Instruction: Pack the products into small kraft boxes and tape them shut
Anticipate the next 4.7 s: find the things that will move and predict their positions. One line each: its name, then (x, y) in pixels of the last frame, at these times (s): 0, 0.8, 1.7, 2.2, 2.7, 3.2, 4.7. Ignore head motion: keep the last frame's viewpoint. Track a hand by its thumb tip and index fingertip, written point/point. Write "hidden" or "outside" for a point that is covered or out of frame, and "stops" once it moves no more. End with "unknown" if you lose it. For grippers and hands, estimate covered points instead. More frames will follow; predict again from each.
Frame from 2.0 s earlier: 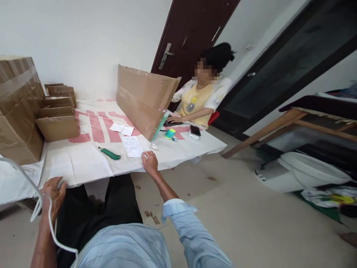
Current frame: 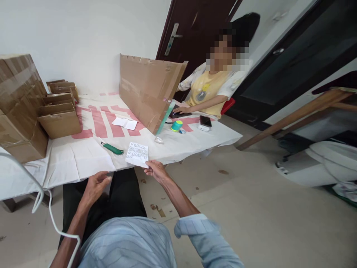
white paper with handwritten labels: (137, 155) (125, 172) (121, 174) (119, 179) (118, 180) (107, 180) outside
left hand: (111, 178)/(109, 174) (121, 182)/(119, 183) (112, 184)/(109, 188) (109, 187)/(106, 192) (107, 187)/(104, 193) (94, 187)/(93, 195) outside
right hand: (141, 164)/(144, 166) (135, 170)/(137, 174) (133, 171)/(135, 174) (133, 170)/(133, 171) (133, 172)/(133, 174) (123, 171)/(125, 173) (103, 167)/(107, 164)

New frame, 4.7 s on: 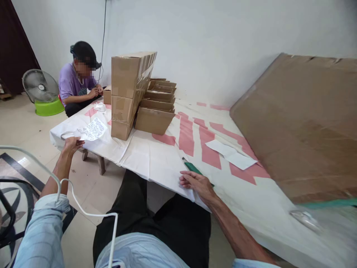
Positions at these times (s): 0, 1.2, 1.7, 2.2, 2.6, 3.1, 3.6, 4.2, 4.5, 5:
green utility knife: (194, 169) (194, 169) (194, 169) (194, 169) (197, 162) (195, 160) (186, 154) stops
white paper with handwritten labels: (91, 130) hidden hidden (105, 143) (118, 141) stops
blank creased white paper: (231, 154) (231, 154) (231, 154) (231, 154) (231, 154) (231, 154) (231, 154) (234, 142) stops
right hand: (179, 175)/(181, 174) (181, 174)/(182, 175) (180, 174)/(181, 175) (184, 172)/(183, 173) (206, 173)/(199, 170) (194, 168)/(194, 167) (205, 158)/(206, 156) (225, 148)/(224, 148) (226, 149)/(225, 150) (228, 148)/(224, 152)

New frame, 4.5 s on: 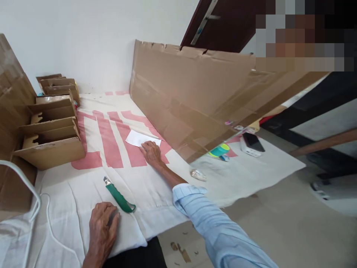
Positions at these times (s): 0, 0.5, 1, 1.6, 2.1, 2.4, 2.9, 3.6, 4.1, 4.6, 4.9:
blank creased white paper: (143, 139) (142, 140) (145, 153) (150, 262) outside outside outside outside outside outside outside
left hand: (115, 212)/(118, 211) (114, 210)/(116, 209) (112, 208)/(113, 208) outside/(138, 252) outside (119, 254)/(112, 266) outside/(117, 247) outside (97, 262)/(95, 260) (88, 249)/(88, 246) (83, 245)/(87, 247)
right hand: (141, 147)/(141, 148) (142, 147)/(141, 150) (154, 155)/(154, 164) (169, 256)/(169, 253) outside/(154, 261) outside/(152, 265) outside/(137, 251) outside outside outside outside

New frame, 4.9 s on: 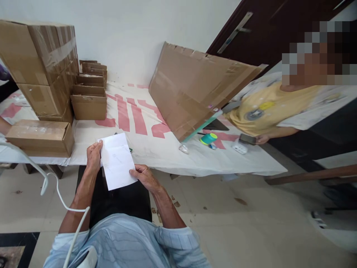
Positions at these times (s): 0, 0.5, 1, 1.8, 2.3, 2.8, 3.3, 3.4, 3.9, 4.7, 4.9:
green utility knife: (121, 139) (121, 139) (121, 139) (121, 139) (121, 139) (121, 139) (121, 139) (121, 142) (120, 154) stops
blank creased white paper: (118, 161) (124, 159) (122, 147) (141, 147) (154, 143) (151, 146) (154, 151) stops
small taped kraft box: (41, 138) (41, 138) (41, 138) (41, 138) (41, 138) (41, 138) (41, 138) (83, 137) (94, 142) (95, 146) (93, 147)
left hand: (104, 140)/(103, 147) (111, 144)/(106, 147) (116, 144)/(116, 151) (121, 146)/(121, 150) (124, 148)/(122, 150) (123, 151)/(122, 154) (68, 139)/(65, 136) (60, 137)/(56, 134) (81, 157)/(73, 146) (96, 162)/(80, 144) (95, 162)/(79, 143)
right hand: (129, 171)/(125, 172) (132, 155)/(129, 161) (137, 152)/(136, 148) (150, 147)/(152, 155) (159, 143)/(161, 147) (150, 148)/(151, 145) (126, 145)/(125, 141) (122, 146)/(121, 141) (119, 143)/(117, 138) (124, 145)/(123, 144) (124, 147)/(123, 148)

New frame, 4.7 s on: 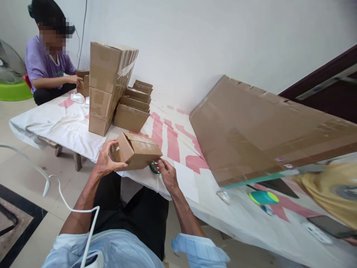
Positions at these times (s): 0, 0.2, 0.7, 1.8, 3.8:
small taped kraft box: (138, 151) (137, 152) (139, 152) (131, 155) (126, 146)
left hand: (127, 166)/(118, 143) (128, 166)/(119, 142) (130, 168)/(124, 144) (138, 173)/(132, 146) (113, 158)/(105, 138)
right hand: (159, 160)/(154, 158) (158, 162)/(153, 163) (161, 164)/(158, 165) (132, 150)/(129, 150) (181, 158)/(177, 161)

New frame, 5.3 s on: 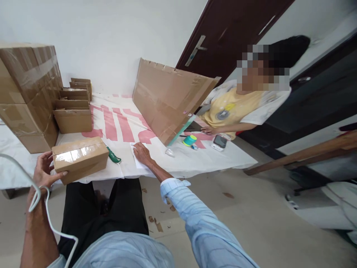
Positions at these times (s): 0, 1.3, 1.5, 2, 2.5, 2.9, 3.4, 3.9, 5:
green utility knife: (113, 156) (103, 148) (96, 150) (84, 151) (88, 147) (117, 141) (114, 141) (124, 151) hidden
small taped kraft box: (80, 159) (91, 163) (91, 164) (90, 165) (91, 164) (92, 164) (91, 165) (90, 163) (88, 164)
left hand: (69, 173)/(52, 155) (75, 178)/(66, 158) (75, 179)/(66, 159) (77, 181)/(67, 160) (76, 180)/(67, 159) (77, 179)/(68, 159) (75, 179)/(69, 158) (73, 178)/(66, 152) (71, 176)/(63, 151)
right hand: (135, 148)/(131, 148) (104, 149)/(105, 151) (96, 151)/(96, 153) (82, 153)/(82, 154) (85, 148)/(90, 147) (115, 142)/(120, 144) (113, 143)/(116, 144) (127, 155)/(124, 152) (103, 170)/(100, 172)

